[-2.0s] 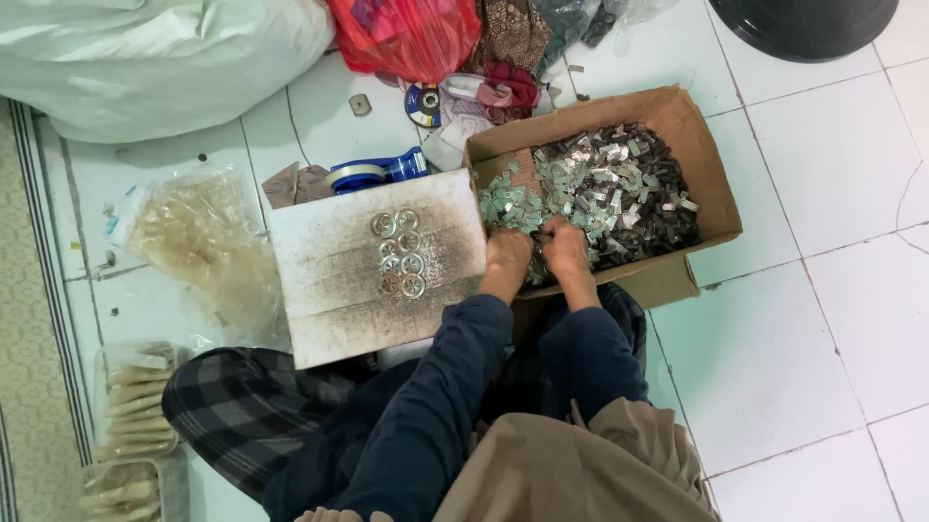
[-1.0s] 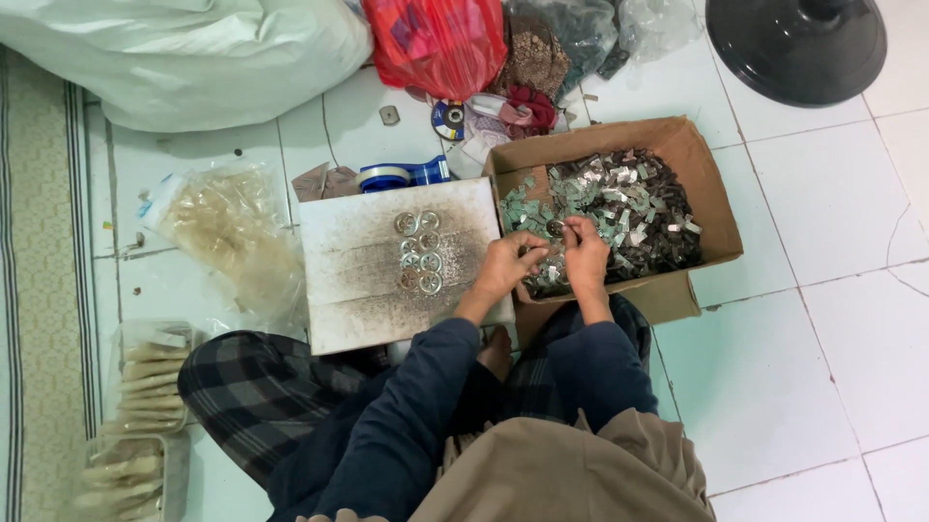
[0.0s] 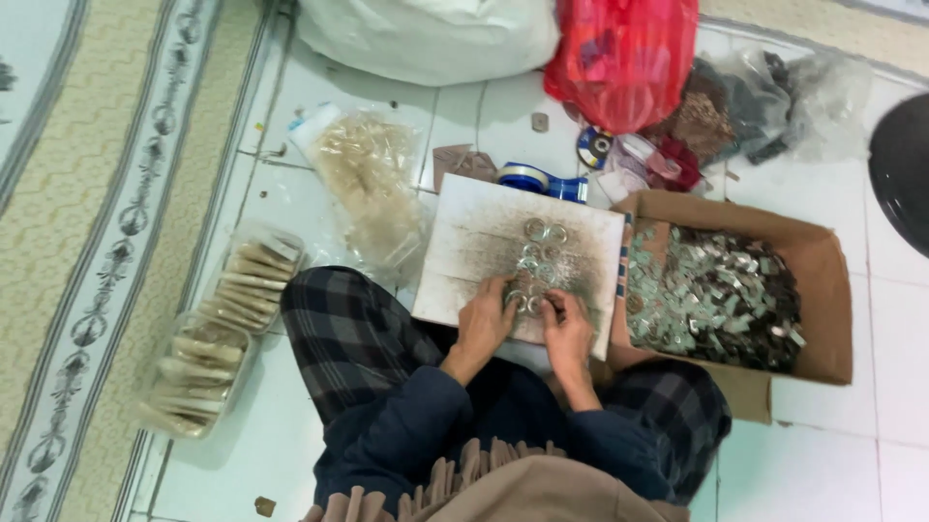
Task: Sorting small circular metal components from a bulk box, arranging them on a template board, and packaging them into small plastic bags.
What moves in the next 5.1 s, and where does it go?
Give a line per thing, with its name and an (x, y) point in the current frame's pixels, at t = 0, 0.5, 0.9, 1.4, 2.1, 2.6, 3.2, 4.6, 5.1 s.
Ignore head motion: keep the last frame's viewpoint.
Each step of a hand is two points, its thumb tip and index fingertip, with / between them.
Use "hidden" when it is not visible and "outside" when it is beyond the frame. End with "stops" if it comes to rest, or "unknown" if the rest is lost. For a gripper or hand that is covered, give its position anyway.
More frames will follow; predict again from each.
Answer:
small clear plastic bag: hidden hidden (387, 232) (396, 226) (446, 278) (425, 274) (424, 283) (439, 302) (437, 289)
left hand: (517, 303)/(511, 281) (391, 232)/(394, 220) (372, 226)/(368, 214) (345, 218)/(367, 216) (396, 182)/(421, 174) (342, 177)/(361, 164) (354, 214)/(360, 214) (444, 297)/(442, 284) (390, 256)/(393, 251)
right hand: (541, 303)/(547, 295) (434, 238)/(427, 231) (405, 223)/(395, 209) (429, 208)/(428, 178) (472, 309)/(491, 263) (477, 324)/(494, 273) (483, 320)/(502, 274) (456, 284)/(456, 287) (487, 279)/(484, 276)

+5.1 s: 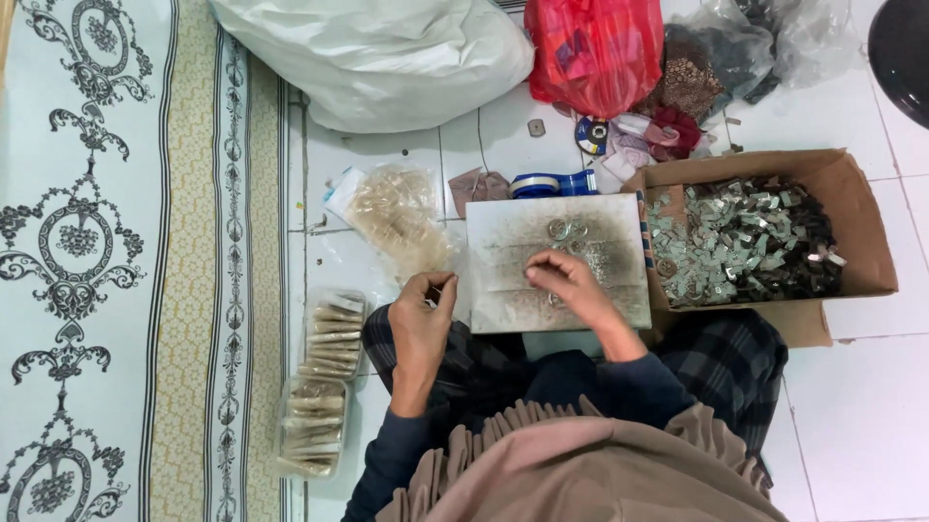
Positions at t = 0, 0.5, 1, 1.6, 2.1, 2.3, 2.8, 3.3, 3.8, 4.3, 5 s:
small clear plastic bag: (491, 294) (535, 276) (553, 269) (551, 269) (524, 245) (529, 251) (552, 254) (551, 250) (543, 251) (545, 249) (551, 248)
silver metal ring: (578, 229) (577, 243) (574, 241) (540, 252) hidden hidden hidden hidden hidden hidden hidden
silver metal ring: (575, 263) (575, 263) (575, 263) (577, 255) (578, 248) (577, 249) (587, 230) (572, 219) hidden hidden hidden
silver metal ring: (574, 279) (574, 279) (574, 279) (574, 279) (574, 279) (574, 279) (574, 279) (574, 279) (567, 274) (562, 271) (575, 244)
left hand: (446, 281)/(447, 275) (517, 267)/(521, 259) (533, 257)/(538, 250) (525, 251)/(528, 236) (507, 237)/(509, 215) (511, 245)/(513, 224) (527, 249)/(529, 220) (526, 245)/(529, 213) (522, 252)/(530, 225) (525, 243)/(528, 214) (526, 243)/(528, 213)
right hand: (529, 273)/(526, 271) (574, 252)/(579, 231) (572, 250)/(581, 233) (546, 251)/(546, 231) (558, 261)/(571, 240) (559, 262)/(568, 243) (589, 228)/(596, 217) (567, 215)/(562, 208) (559, 228)/(561, 211) (558, 284)/(561, 271) (575, 248)/(585, 226)

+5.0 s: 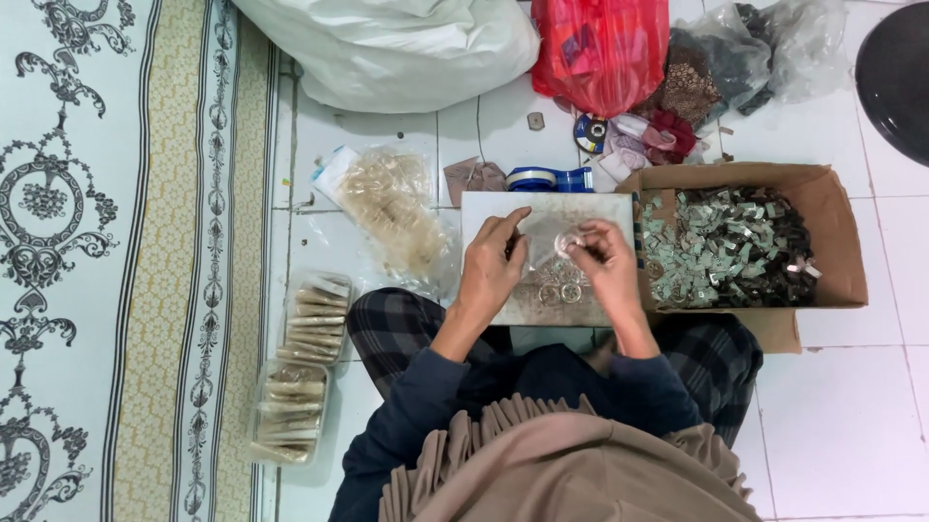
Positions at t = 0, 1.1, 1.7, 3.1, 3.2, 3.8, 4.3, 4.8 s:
small clear plastic bag: (547, 246) (547, 257) (548, 261) (535, 257) (533, 258) (528, 258) (559, 255) (563, 253)
silver metal ring: (570, 293) (574, 287) (579, 232) hidden hidden hidden hidden hidden
left hand: (522, 239)/(527, 208) (522, 241)/(526, 205) (517, 240)/(521, 205) (510, 236)/(511, 201) (506, 234)/(508, 201) (491, 238)/(486, 204) (519, 284)/(521, 272) (522, 278)/(520, 292)
right hand: (569, 248)/(581, 226) (564, 286)/(574, 273) (575, 231)/(576, 219) (544, 248)/(545, 234) (540, 261)/(549, 233) (521, 237)/(526, 227) (567, 228)/(579, 212) (603, 199)/(607, 189)

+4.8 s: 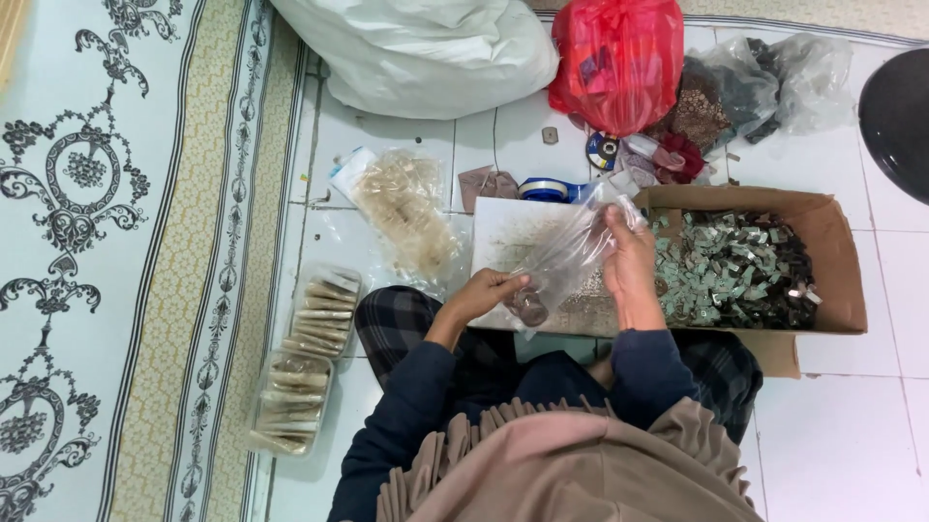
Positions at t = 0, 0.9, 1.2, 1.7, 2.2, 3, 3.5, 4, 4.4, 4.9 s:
small clear plastic bag: (566, 261) (509, 289) (509, 295) (497, 297) (501, 290) (505, 288) (504, 281) stops
left hand: (524, 283)/(521, 297) (510, 296)/(516, 267) (491, 272)/(481, 242) (483, 281)/(477, 254) (465, 326)/(489, 307) (489, 309)/(491, 308) (507, 321)/(510, 295) (493, 315)/(499, 299) (485, 300)/(490, 300) (478, 283)/(480, 276)
right hand: (608, 211)/(612, 202) (530, 331)/(519, 321) (520, 286)/(528, 256) (500, 283)/(496, 255) (533, 338)/(511, 316) (525, 302)/(526, 298) (518, 290)/(512, 278) (501, 318)/(501, 292) (518, 294)/(515, 294) (510, 284)/(519, 280)

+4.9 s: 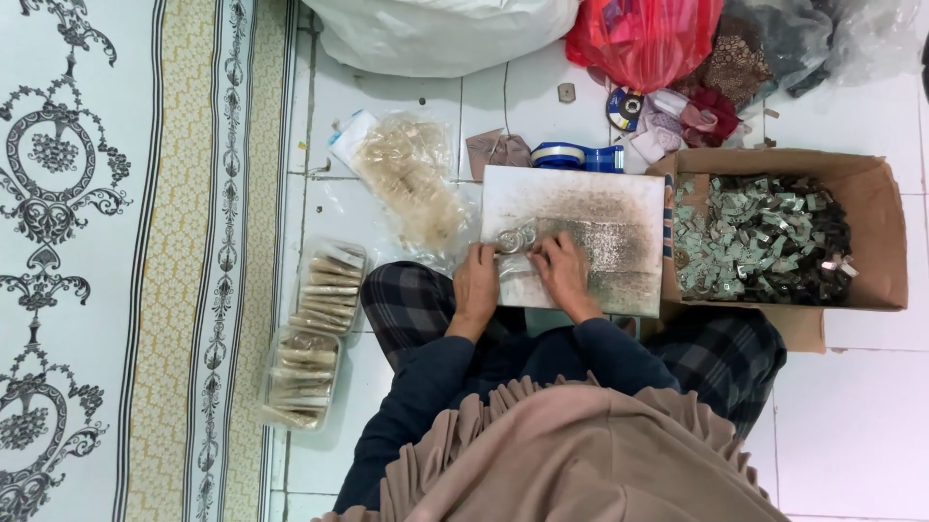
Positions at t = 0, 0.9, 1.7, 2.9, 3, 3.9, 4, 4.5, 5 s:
small clear plastic bag: (515, 249) (516, 248) (526, 257) (534, 254) stops
left hand: (492, 257)/(494, 249) (497, 265)/(505, 259) (511, 275)/(508, 270) (523, 286)/(536, 262) stops
right hand: (527, 256)/(536, 252) (530, 255)/(527, 251) (542, 273)/(540, 267) (576, 224)/(578, 219) (615, 196)/(612, 190) (618, 154)/(618, 157) (618, 155)/(619, 156) (640, 160)/(635, 144) (640, 167)/(637, 156)

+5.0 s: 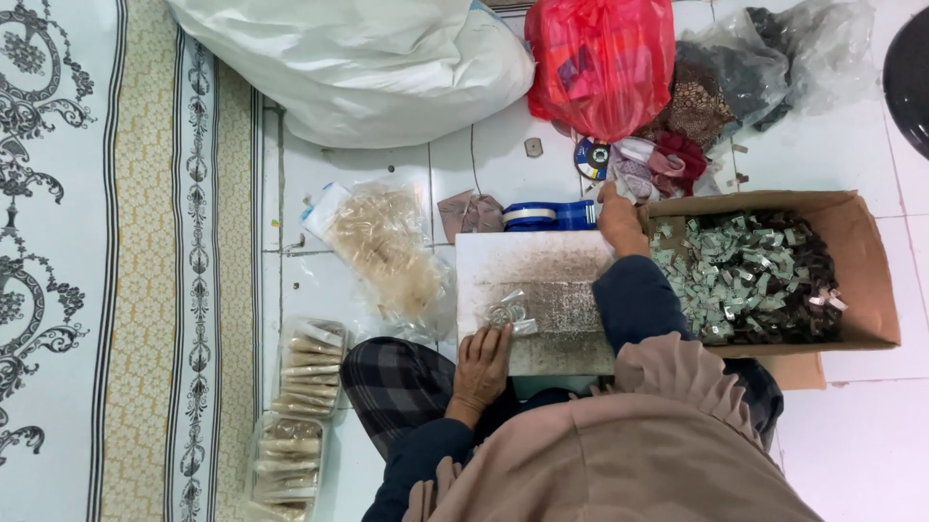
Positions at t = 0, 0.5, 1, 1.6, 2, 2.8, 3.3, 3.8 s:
small clear plastic bag: (509, 315) (506, 309) (503, 309) (508, 305) (516, 305) (477, 312) (356, 325) (334, 328)
strip of clear tape: (599, 207) (603, 227) (524, 305) hidden hidden hidden hidden hidden
left hand: (503, 350)/(511, 324) (500, 344)/(508, 319) (501, 343)/(507, 317) (502, 338)/(508, 319) (509, 333)/(511, 322) (470, 321)/(474, 314) (333, 345)/(340, 352) (335, 336)/(342, 344)
right hand: (607, 209)/(603, 199) (592, 231)/(608, 214) (516, 313)/(524, 290) (521, 310)/(523, 269) (535, 302)/(536, 266) (488, 323)/(478, 309) (367, 324)/(363, 315) (338, 323)/(339, 314)

